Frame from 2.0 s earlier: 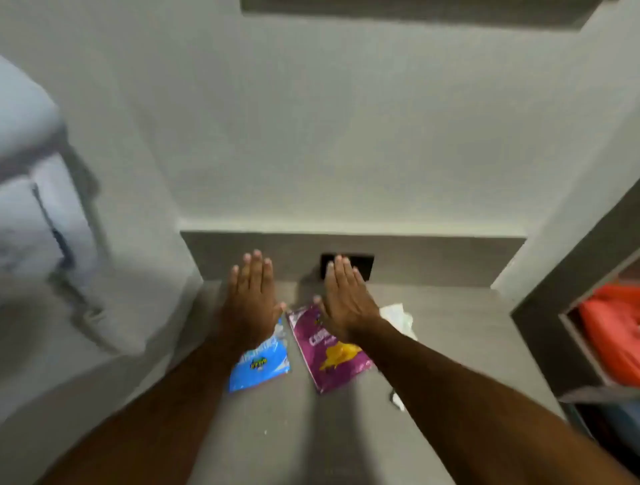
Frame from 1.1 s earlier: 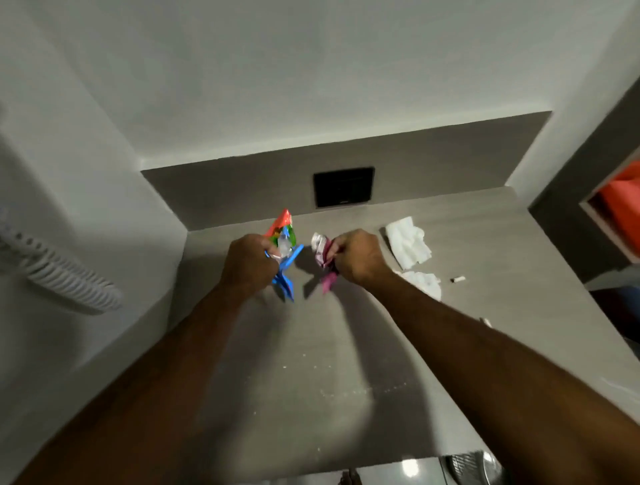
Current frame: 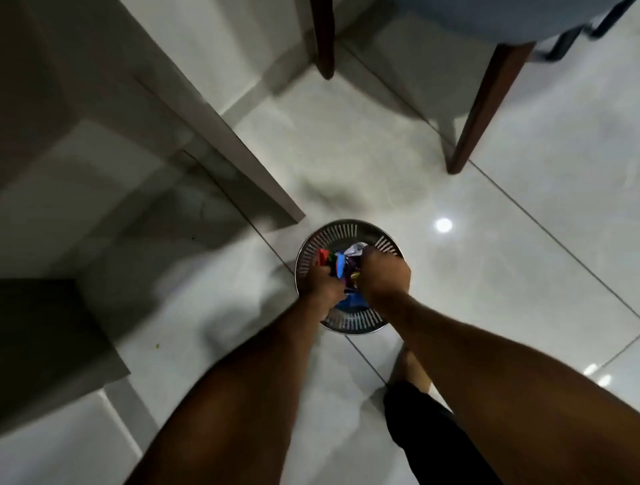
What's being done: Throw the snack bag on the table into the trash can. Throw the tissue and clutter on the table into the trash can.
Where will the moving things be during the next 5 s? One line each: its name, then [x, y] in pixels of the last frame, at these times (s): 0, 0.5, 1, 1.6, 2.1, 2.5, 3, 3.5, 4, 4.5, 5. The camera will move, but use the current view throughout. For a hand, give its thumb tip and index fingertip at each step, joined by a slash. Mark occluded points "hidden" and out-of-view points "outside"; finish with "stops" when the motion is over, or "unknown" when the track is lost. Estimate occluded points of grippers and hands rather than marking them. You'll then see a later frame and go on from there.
blue snack bag: [337, 272] [358, 273] stops
white tissue: outside outside outside outside hidden [325, 262] [338, 274] [312, 262] stops
white tissue: hidden hidden hidden hidden hidden [484, 182] [365, 280] hidden hidden hidden hidden
left hand: [343, 285]/[345, 278] [345, 260]/[343, 217] unknown
right hand: [360, 272]/[365, 261] [378, 268]/[376, 254] unknown

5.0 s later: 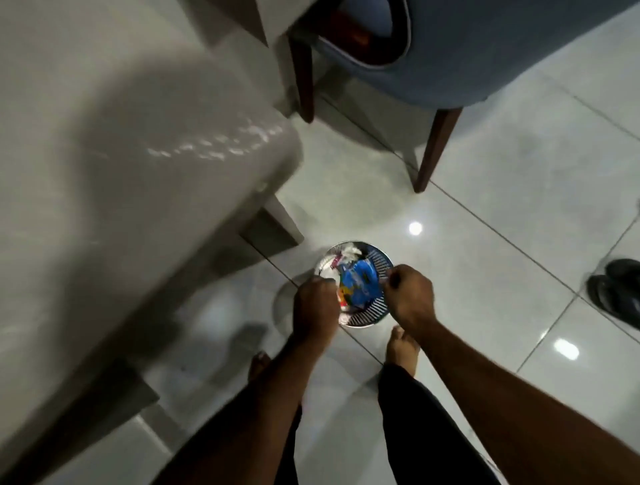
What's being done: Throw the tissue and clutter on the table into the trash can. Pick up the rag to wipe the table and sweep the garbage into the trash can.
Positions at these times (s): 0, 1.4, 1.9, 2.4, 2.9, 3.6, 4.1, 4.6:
red rag: hidden outside outside outside [405, 253] hidden [182, 170] outside
metal mesh trash can: [354, 284] [354, 284] [354, 284] [354, 284] [352, 286] [228, 468] [327, 374] [264, 456]
left hand: [331, 289]/[333, 293] outside outside [449, 161]/[401, 104] [358, 312]/[359, 318] outside [340, 479]/[338, 456] outside
right hand: [384, 283]/[386, 282] outside outside outside [408, 244]/[402, 233] unknown

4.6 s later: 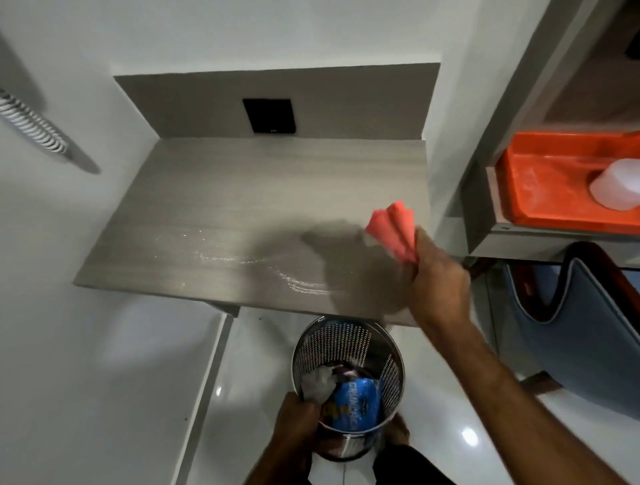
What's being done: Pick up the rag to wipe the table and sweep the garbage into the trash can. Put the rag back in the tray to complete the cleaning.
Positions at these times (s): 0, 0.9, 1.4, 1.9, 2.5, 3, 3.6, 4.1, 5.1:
red rag: [394, 230] [248, 251] [215, 265] [285, 265] [277, 242] [170, 229] [213, 333] [365, 370] [580, 318]
metal mesh trash can: [348, 380] [226, 350] [203, 350] [244, 347] [178, 339] [164, 328] [217, 369] [354, 388] [512, 432]
left hand: [335, 398]/[335, 403] [191, 371]/[209, 358] [164, 378]/[179, 372] [210, 359]/[228, 349] [161, 353]/[165, 356] [138, 346]/[150, 341] [182, 381]/[188, 380] [334, 395]/[339, 394] [593, 322]/[580, 318]
right hand: [413, 260]/[414, 231] [226, 268]/[236, 250] [223, 291]/[231, 263] [278, 283]/[295, 266] [255, 250]/[282, 237] [153, 246]/[169, 228] [221, 344]/[211, 334] [372, 391]/[368, 372] [519, 365]/[565, 333]

